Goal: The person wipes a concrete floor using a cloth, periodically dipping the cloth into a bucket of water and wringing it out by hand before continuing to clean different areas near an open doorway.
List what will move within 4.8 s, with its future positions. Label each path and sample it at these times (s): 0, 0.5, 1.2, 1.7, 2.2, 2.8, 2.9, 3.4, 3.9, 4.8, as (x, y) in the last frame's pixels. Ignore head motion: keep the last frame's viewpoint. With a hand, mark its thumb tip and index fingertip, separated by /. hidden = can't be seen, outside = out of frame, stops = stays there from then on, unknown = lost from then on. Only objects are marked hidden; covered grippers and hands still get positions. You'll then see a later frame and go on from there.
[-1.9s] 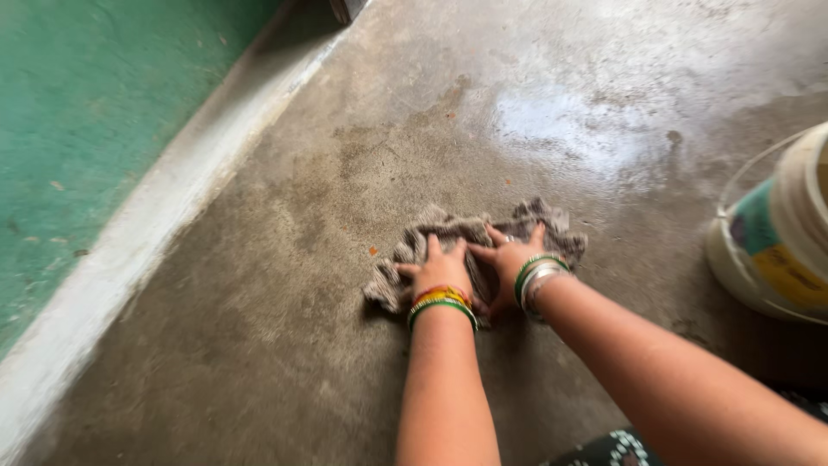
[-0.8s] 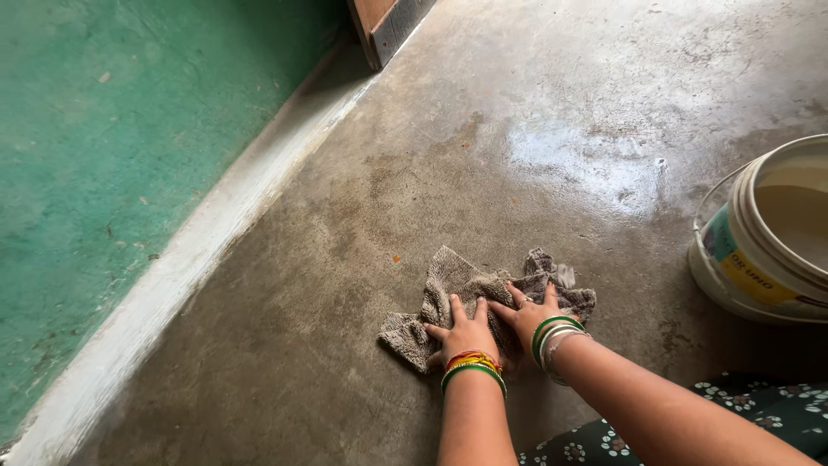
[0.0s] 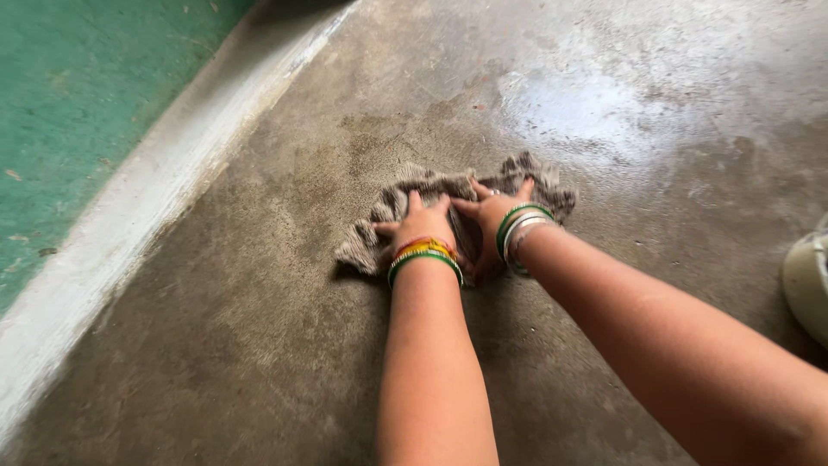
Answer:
grey-brown cleaning cloth: (455, 215) (460, 259) (481, 277) (449, 222) (474, 315) (441, 247) (431, 229) (435, 235) (498, 308) (444, 184)
left hand: (452, 253)/(444, 193) (480, 324)/(456, 246) (485, 335)/(468, 258) (451, 273)/(439, 206) (503, 407)/(475, 310) (446, 307)/(431, 231) (434, 280)/(422, 211) (454, 299)/(433, 223) (530, 391)/(502, 298) (444, 218)/(439, 172)
right hand: (475, 286)/(456, 197) (483, 338)/(461, 248) (503, 364)/(480, 262) (474, 291)/(450, 209) (520, 413)/(484, 312) (464, 327)/(442, 236) (455, 302)/(433, 215) (461, 313)/(447, 231) (551, 411)/(515, 306) (466, 255)/(452, 181)

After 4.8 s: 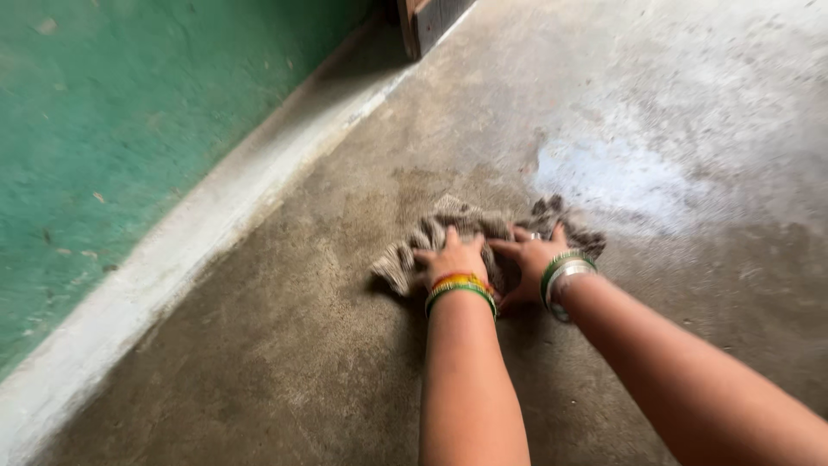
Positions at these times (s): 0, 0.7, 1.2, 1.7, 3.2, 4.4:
grey-brown cleaning cloth: (484, 242) (667, 353) outside (745, 305) (434, 402) (403, 411)
left hand: (483, 275)/(481, 230) (675, 375)/(674, 351) outside outside/(765, 334) outside/(434, 431) (396, 432)/(379, 376)
right hand: (501, 312)/(490, 239) (685, 369)/(658, 335) outside (763, 336)/(736, 320) (456, 402)/(453, 396) (401, 423)/(385, 395)

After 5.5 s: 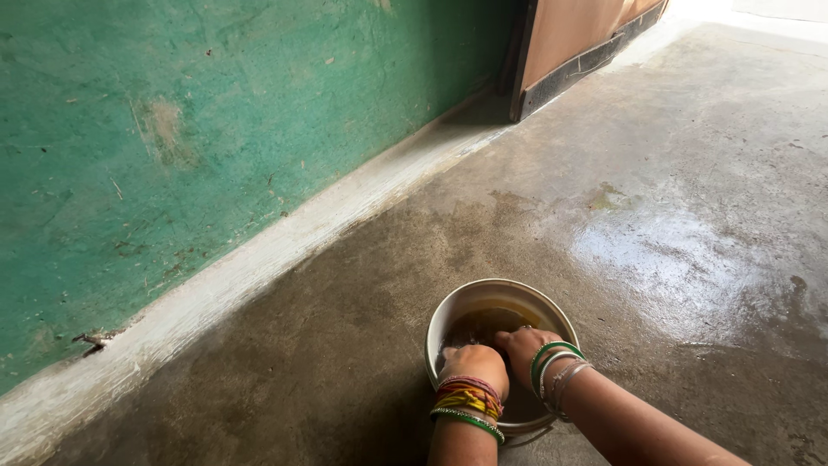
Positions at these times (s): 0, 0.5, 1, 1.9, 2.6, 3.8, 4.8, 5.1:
grey-brown cleaning cloth: (492, 347) (496, 314) (489, 320) (494, 292) (497, 333) (501, 266) (518, 302) (513, 321)
left hand: (494, 395)/(483, 379) (482, 323)/(476, 319) (489, 333)/(479, 327) (482, 297)/(462, 276) (493, 350)/(490, 348) (555, 318)/(508, 263) (493, 336)/(470, 304) (493, 329)/(497, 319)
right hand: (513, 360)/(499, 344) (499, 318)/(496, 301) (502, 316)/(497, 309) (497, 304)/(509, 282) (502, 347)/(501, 330) (504, 226)/(498, 215) (530, 327)/(539, 290) (521, 307)/(526, 294)

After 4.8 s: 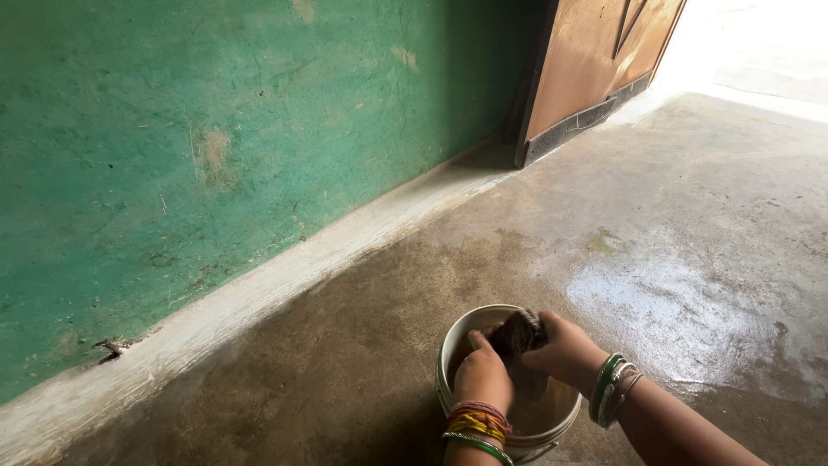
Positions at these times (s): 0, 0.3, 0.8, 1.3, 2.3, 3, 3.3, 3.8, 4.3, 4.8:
grey-brown cleaning cloth: (512, 337) (509, 353) (516, 323) (523, 323) (515, 289) (508, 315) (515, 323) (509, 327) (504, 339) (493, 342)
left hand: (489, 368)/(468, 338) (491, 360)/(494, 350) (506, 354)/(493, 338) (535, 328)/(521, 309) (498, 353)/(491, 334) (520, 338)/(511, 301) (524, 344)/(501, 302) (512, 344)/(499, 322) (523, 353)/(483, 325) (494, 340)/(458, 330)
right hand: (524, 359)/(531, 326) (516, 340)/(520, 330) (534, 320)/(529, 293) (523, 343)/(518, 319) (563, 241)/(551, 226) (504, 369)/(523, 285) (506, 378)/(500, 344) (499, 372)/(502, 337) (499, 391)/(495, 358) (499, 380)/(512, 344)

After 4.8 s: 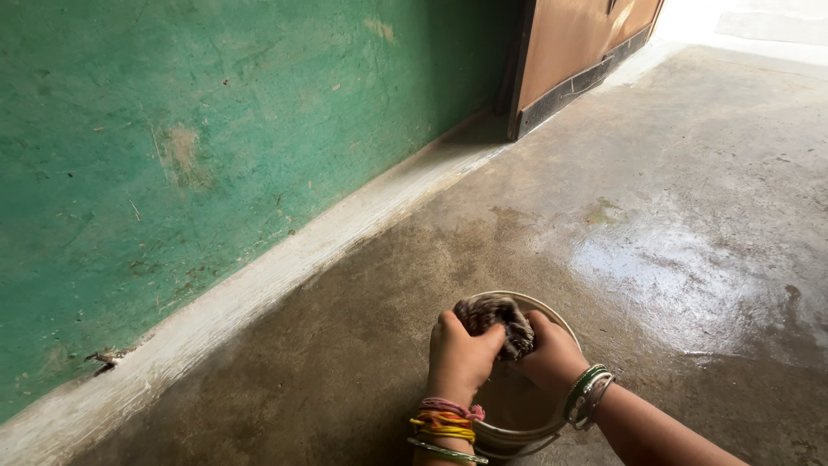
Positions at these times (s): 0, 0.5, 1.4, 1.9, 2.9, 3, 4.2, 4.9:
grey-brown cleaning cloth: (498, 324) (510, 341) (509, 333) (505, 327) (495, 342) stops
left hand: (499, 322)/(459, 314) (490, 366)/(483, 289) (509, 305)/(480, 295) (493, 293)/(498, 303) (507, 315)/(487, 312) (506, 316)/(485, 309) (492, 299)/(476, 283) (510, 318)/(494, 306)
right hand: (507, 362)/(519, 323) (510, 360)/(495, 313) (521, 298)/(503, 305) (500, 362)/(500, 327) (492, 398)/(501, 340) (491, 397)/(518, 327) (491, 385)/(527, 321) (487, 394)/(507, 323)

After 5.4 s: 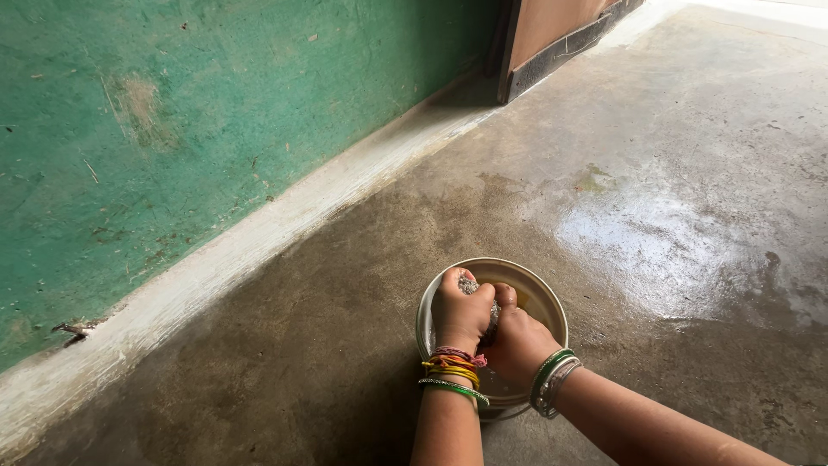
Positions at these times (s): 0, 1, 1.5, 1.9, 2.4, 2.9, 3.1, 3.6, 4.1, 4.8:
grey-brown cleaning cloth: (481, 306) (517, 287) (479, 294) (503, 285) (563, 302) (548, 320) (521, 308) (496, 302) (493, 300) (490, 289)
left hand: (485, 287)/(471, 282) (531, 350)/(533, 261) (433, 239)/(446, 229) (455, 245)/(487, 238) (509, 263)/(513, 243) (488, 283)/(491, 258) (478, 291)/(485, 259) (487, 312)/(475, 302) (494, 324)/(468, 276) (497, 267)/(475, 252)
right hand: (482, 347)/(504, 284) (558, 246)/(502, 286) (519, 309)/(500, 301) (507, 317)/(516, 254) (543, 281)/(519, 280) (521, 330)/(517, 341) (516, 336)/(518, 281) (511, 330)/(495, 276) (509, 319)/(495, 274) (491, 327)/(493, 270)

